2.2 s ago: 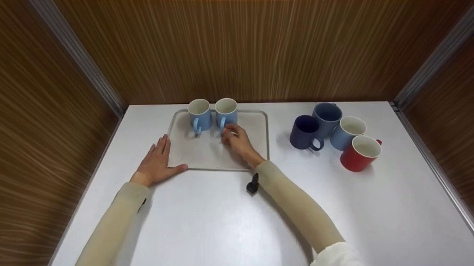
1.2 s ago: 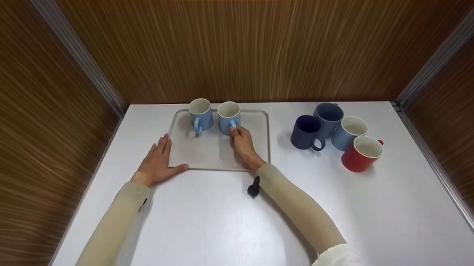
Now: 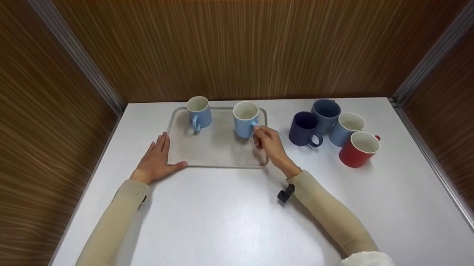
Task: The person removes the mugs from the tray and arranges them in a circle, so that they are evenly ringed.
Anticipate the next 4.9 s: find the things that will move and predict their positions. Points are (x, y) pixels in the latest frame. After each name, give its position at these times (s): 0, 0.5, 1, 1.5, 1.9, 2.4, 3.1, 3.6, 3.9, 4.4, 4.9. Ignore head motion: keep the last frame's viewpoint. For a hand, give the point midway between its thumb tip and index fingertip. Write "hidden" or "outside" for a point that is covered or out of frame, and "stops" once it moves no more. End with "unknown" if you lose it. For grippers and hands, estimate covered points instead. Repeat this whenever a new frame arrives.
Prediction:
light blue mug: (246, 119) (257, 124) (269, 132) (281, 141) (293, 150) (306, 153) (309, 152) (310, 150) stops
right hand: (259, 131) (275, 136) (291, 143) (304, 150) (317, 157) (331, 161) (330, 153) (331, 150) (332, 146) (331, 142) (332, 141)

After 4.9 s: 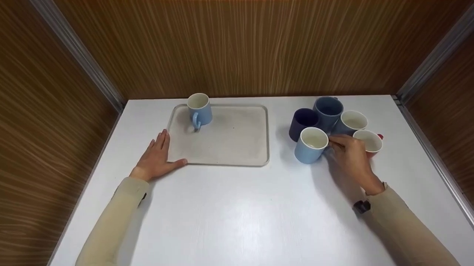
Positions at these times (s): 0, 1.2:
right hand: (334, 139) (266, 116)

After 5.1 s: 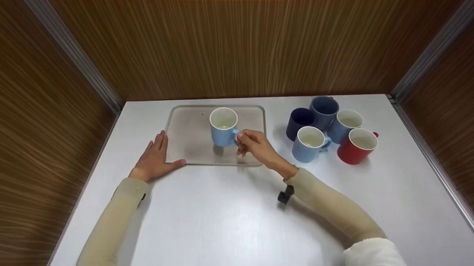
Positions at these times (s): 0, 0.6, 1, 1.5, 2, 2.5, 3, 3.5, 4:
light blue mug: (224, 126) (252, 140) (276, 147) (303, 156) (329, 160) (334, 158) stops
right hand: (242, 138) (274, 150) (301, 156) (331, 162) (356, 166) (360, 168) (358, 165) (354, 161) (355, 160)

